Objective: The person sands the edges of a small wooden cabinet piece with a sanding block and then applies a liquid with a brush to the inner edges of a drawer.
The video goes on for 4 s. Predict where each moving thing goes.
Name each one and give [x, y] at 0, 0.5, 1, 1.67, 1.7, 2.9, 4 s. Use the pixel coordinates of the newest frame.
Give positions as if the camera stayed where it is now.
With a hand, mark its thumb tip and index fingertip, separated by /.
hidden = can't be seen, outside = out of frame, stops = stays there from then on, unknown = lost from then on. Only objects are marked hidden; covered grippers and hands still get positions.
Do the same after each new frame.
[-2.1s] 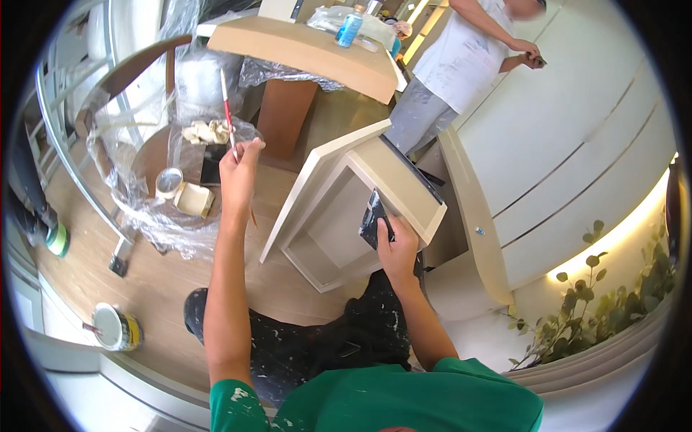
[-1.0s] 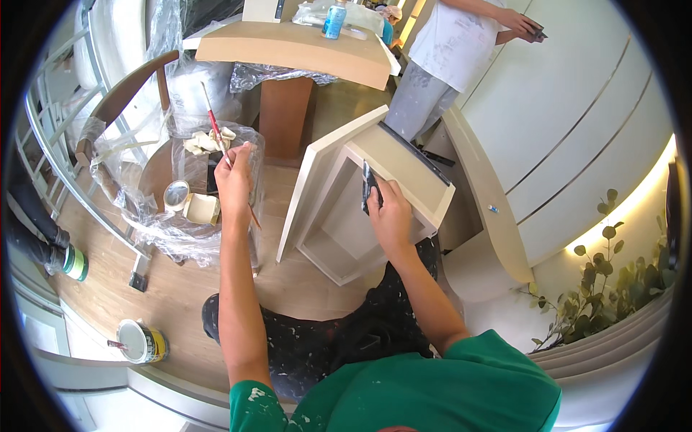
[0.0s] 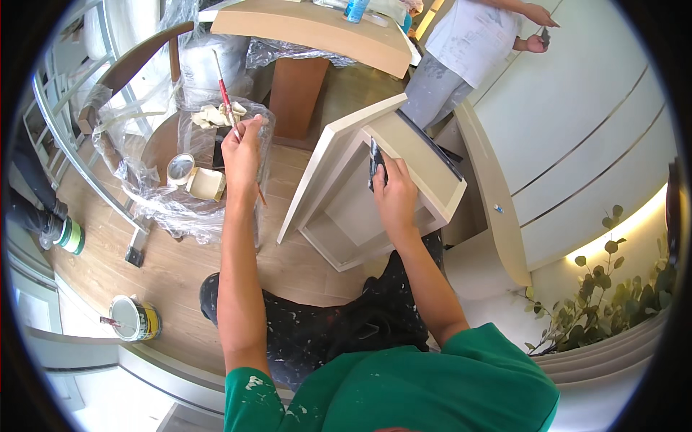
dark paint-stained scraper: [375, 163] [368, 156] [372, 163] [383, 175] [381, 172] [419, 172] [375, 131]
left hand: [257, 118]/[260, 128] [253, 117]/[259, 125] [252, 117]/[258, 124] [253, 116]/[258, 121] [253, 116]/[258, 121] [258, 113]/[264, 123] [242, 102]/[249, 122]
right hand: [380, 168]/[383, 152] [374, 162]/[377, 146] [377, 165]/[381, 147] [391, 179]/[395, 163] [388, 176]/[392, 159] [430, 160]/[423, 147] [380, 134]/[378, 116]

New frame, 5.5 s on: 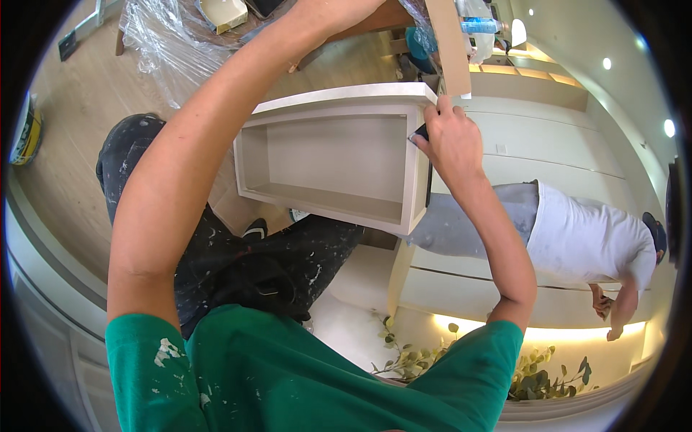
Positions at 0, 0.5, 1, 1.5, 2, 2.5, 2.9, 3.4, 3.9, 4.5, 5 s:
thin red paintbrush: [294, 66] [293, 64] [294, 63] [293, 63] [296, 62] [293, 60] [295, 61] outside outside outside hidden
dark paint-stained scraper: [421, 134] [417, 146] [415, 156] [411, 161] [416, 159] [418, 160] [412, 174] [411, 245] [332, 268] [323, 249] [248, 58]
left hand: outside/[371, 1] outside/[372, 2] outside/[371, 3] outside/[377, 0] outside/[375, 1] outside outside outside/[382, 6] [369, 2]/[360, 25] outside unknown
right hand: [422, 137]/[435, 120] [420, 154]/[431, 136] [419, 161]/[429, 144] [417, 168]/[425, 149] [420, 168]/[429, 152] [428, 162]/[430, 153] [424, 170]/[425, 160] [399, 249]/[410, 228] [334, 257]/[332, 244] [339, 227]/[333, 220] [271, 76]/[272, 65]

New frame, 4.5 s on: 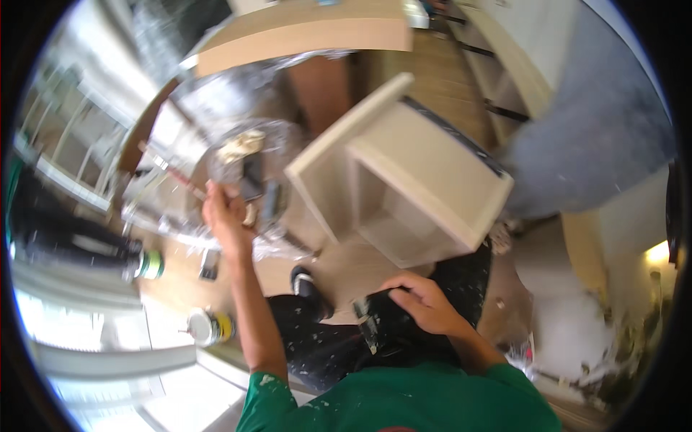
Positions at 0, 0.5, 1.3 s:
thin red paintbrush: [198, 192] [160, 233] [181, 210]
dark paint-stained scraper: [378, 320] [274, 227] [224, 164]
left hand: [207, 183]/[227, 195] [160, 218]/[179, 220] [175, 209]/[195, 209]
right hand: [390, 293]/[382, 291] [294, 222]/[290, 214] [222, 177]/[220, 174]

